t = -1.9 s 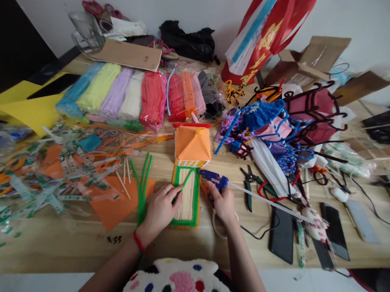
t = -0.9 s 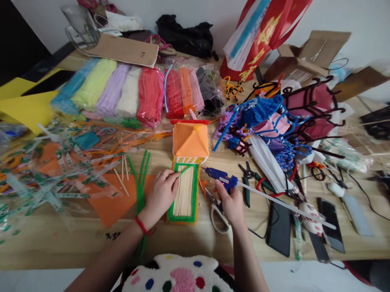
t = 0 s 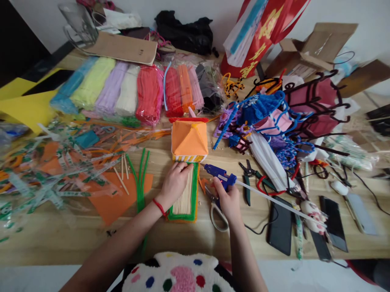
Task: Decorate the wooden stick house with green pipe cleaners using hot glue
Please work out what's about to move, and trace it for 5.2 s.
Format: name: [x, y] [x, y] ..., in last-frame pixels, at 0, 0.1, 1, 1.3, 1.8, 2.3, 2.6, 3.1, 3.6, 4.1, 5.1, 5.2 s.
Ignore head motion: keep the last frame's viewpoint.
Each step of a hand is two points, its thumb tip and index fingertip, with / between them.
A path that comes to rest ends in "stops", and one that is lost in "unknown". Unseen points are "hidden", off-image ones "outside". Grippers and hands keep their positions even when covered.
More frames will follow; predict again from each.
blue hot glue gun: [222, 175] [222, 175] [229, 178] [232, 179] [235, 180] [233, 181] [232, 181] [231, 180] stops
short green pipe cleaner piece: [187, 165] [187, 165] [189, 165] [181, 169] [180, 174] [179, 174] [179, 174] [180, 172] [179, 173] [179, 174] [181, 178] [181, 178]
left hand: [187, 173]/[194, 167] [187, 172]/[194, 167] [190, 172]/[195, 167] [183, 180]/[186, 167] [157, 194]/[158, 193] [166, 182]/[162, 185] [171, 184]/[168, 188] [167, 188]/[169, 191] [152, 177]/[155, 177] [165, 182]/[159, 190] [173, 185]/[173, 188] [175, 184]/[172, 187]
right hand: [215, 179]/[213, 187] [216, 180]/[214, 188] [222, 179]/[220, 188] [226, 181]/[222, 189] [229, 182]/[225, 190] [229, 183]/[224, 192] [229, 182]/[223, 190] [227, 183]/[221, 192] stops

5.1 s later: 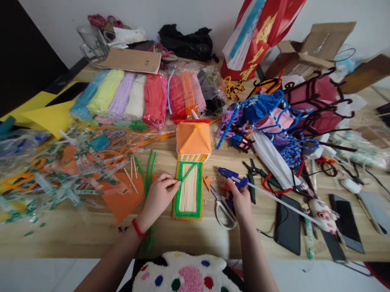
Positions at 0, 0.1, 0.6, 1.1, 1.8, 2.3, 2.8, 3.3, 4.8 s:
left hand: [179, 183]/[179, 186] [181, 182]/[178, 185] [177, 182]/[177, 184] [169, 172]/[167, 175] [185, 191]/[186, 188] [191, 205]/[202, 198] [191, 210]/[205, 205] [191, 209]/[204, 204] [191, 204]/[195, 207]
right hand: [229, 179]/[226, 188] [229, 179]/[226, 188] [229, 179]/[225, 189] [230, 179]/[227, 186] [217, 191]/[213, 191] [201, 202]/[195, 201] [204, 204]/[199, 206] [201, 203]/[203, 209] [197, 209]/[195, 208]

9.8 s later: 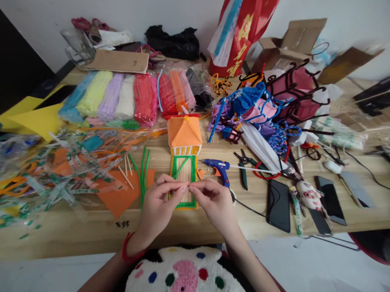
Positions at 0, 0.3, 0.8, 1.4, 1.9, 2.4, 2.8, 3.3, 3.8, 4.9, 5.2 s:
left hand: [185, 189]/[188, 188] [184, 190]/[188, 187] [186, 191]/[190, 189] [182, 190]/[186, 188] [184, 193]/[189, 191] [185, 193]/[190, 192] [184, 192]/[188, 191] [186, 194]/[191, 194] [187, 193]/[191, 193] [189, 195]/[196, 198] [188, 200]/[198, 192]
right hand: [191, 189]/[188, 191] [193, 189]/[189, 194] [195, 190]/[192, 198] [191, 190]/[189, 191] [193, 193]/[189, 194] [193, 193]/[190, 196] [195, 194]/[191, 196] [195, 195]/[190, 196] [195, 195]/[192, 197] [193, 184]/[192, 193] [197, 181]/[200, 193]

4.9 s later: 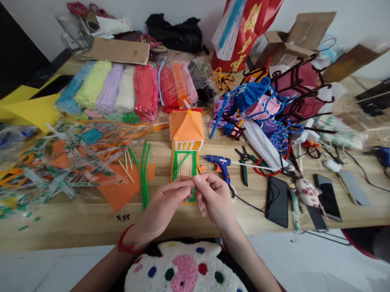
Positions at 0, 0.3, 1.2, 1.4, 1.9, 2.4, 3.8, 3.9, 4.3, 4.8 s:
left hand: [192, 190]/[198, 193] [191, 194]/[201, 187] [177, 184]/[197, 184] [176, 184]/[193, 182] [183, 187]/[196, 200] [179, 189]/[193, 192] [181, 189]/[190, 184] [179, 189]/[189, 182] [180, 188]/[190, 180] [191, 194]/[195, 208]
right hand: [197, 178]/[195, 188] [201, 175]/[203, 188] [193, 183]/[189, 182] [191, 185]/[188, 183] [193, 182]/[189, 186] [191, 194]/[184, 181] [194, 181]/[182, 178] [193, 184]/[181, 176] [195, 184]/[183, 175] [191, 186]/[188, 187]

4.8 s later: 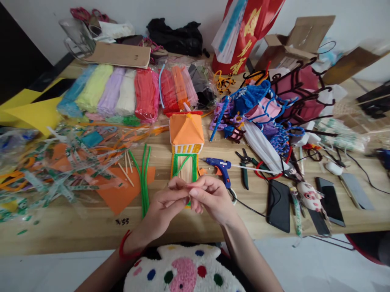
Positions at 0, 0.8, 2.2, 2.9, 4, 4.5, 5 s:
left hand: [190, 199]/[195, 213] [185, 205]/[197, 186] [189, 218]/[201, 192] [189, 211]/[196, 186] [187, 200]/[197, 184] [186, 203]/[196, 186] [183, 202]/[193, 185]
right hand: [191, 191]/[188, 192] [184, 198]/[191, 185] [195, 191]/[192, 188] [205, 193]/[204, 188] [204, 191]/[200, 192] stops

